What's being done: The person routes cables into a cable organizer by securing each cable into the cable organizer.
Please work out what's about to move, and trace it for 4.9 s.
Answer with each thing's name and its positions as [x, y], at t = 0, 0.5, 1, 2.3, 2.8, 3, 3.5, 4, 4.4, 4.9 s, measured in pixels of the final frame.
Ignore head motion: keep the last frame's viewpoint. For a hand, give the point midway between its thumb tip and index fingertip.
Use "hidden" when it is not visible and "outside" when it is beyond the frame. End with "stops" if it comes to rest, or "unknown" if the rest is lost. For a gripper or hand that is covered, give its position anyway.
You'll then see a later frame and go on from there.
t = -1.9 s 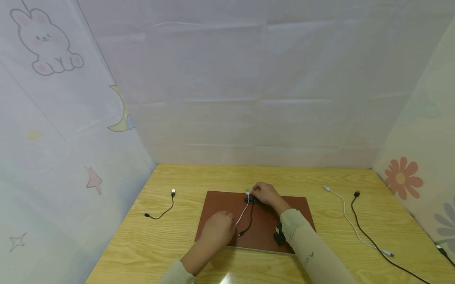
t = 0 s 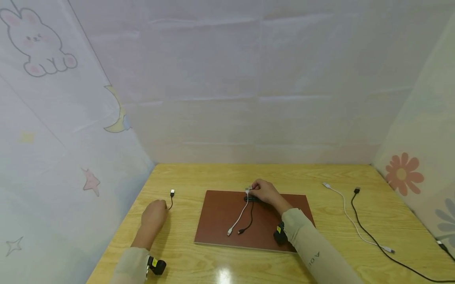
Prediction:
short black USB cable: [170, 207] [169, 208] [169, 203] [171, 201] [178, 199] [182, 198] [188, 197] [192, 197] [197, 195] [210, 193]
left hand: [170, 212] [168, 212] [167, 208] [177, 204] [185, 201] [188, 201] [194, 200] [198, 200] [202, 199] [216, 197]

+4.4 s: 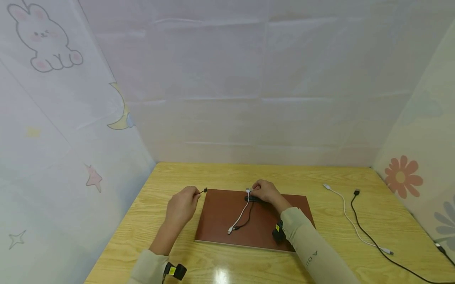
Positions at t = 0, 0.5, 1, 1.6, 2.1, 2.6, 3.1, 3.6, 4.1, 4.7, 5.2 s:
short black USB cable: [200, 192] [213, 190] [220, 190] [232, 190] [239, 190] [244, 192] [246, 195] [250, 200] [252, 205] [254, 208] [255, 209]
left hand: [203, 198] [217, 195] [225, 195] [235, 194] [242, 197] [246, 200] [247, 209] [251, 218] [253, 226] [256, 229] [257, 232]
right hand: [257, 191] [255, 187] [251, 188] [245, 187] [244, 184] [248, 182] [252, 181] [255, 185] [257, 188] [259, 191] [262, 193]

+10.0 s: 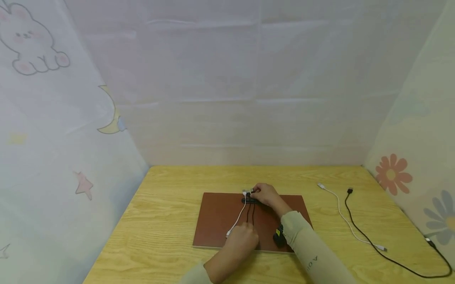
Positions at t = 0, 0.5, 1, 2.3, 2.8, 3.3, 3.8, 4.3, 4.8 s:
white USB cable: [345, 221] [345, 221] [345, 221] [345, 221] [345, 221] hidden hidden hidden [316, 188]
right hand: [257, 194] [256, 194] [257, 195] [275, 181] [295, 177] [309, 179] [319, 182] [325, 185] [330, 188]

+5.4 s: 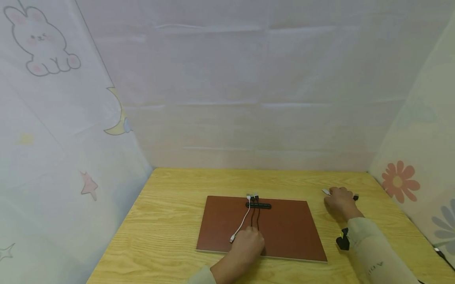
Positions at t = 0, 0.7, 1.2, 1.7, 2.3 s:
white USB cable: [328, 192] [330, 195] [349, 214] [334, 196] [334, 174]
long black USB cable: [441, 254] [441, 254] [441, 254] [346, 217] [351, 238]
right hand: [336, 195] [336, 194] [332, 182] [324, 171] [329, 156]

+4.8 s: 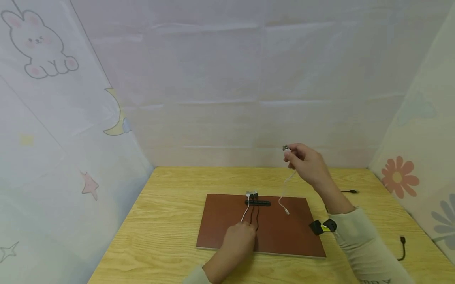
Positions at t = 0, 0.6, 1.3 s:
white USB cable: [286, 183] [281, 183] [270, 186]
left hand: [254, 237] [255, 213] [268, 198]
right hand: [289, 152] [281, 154] [270, 157]

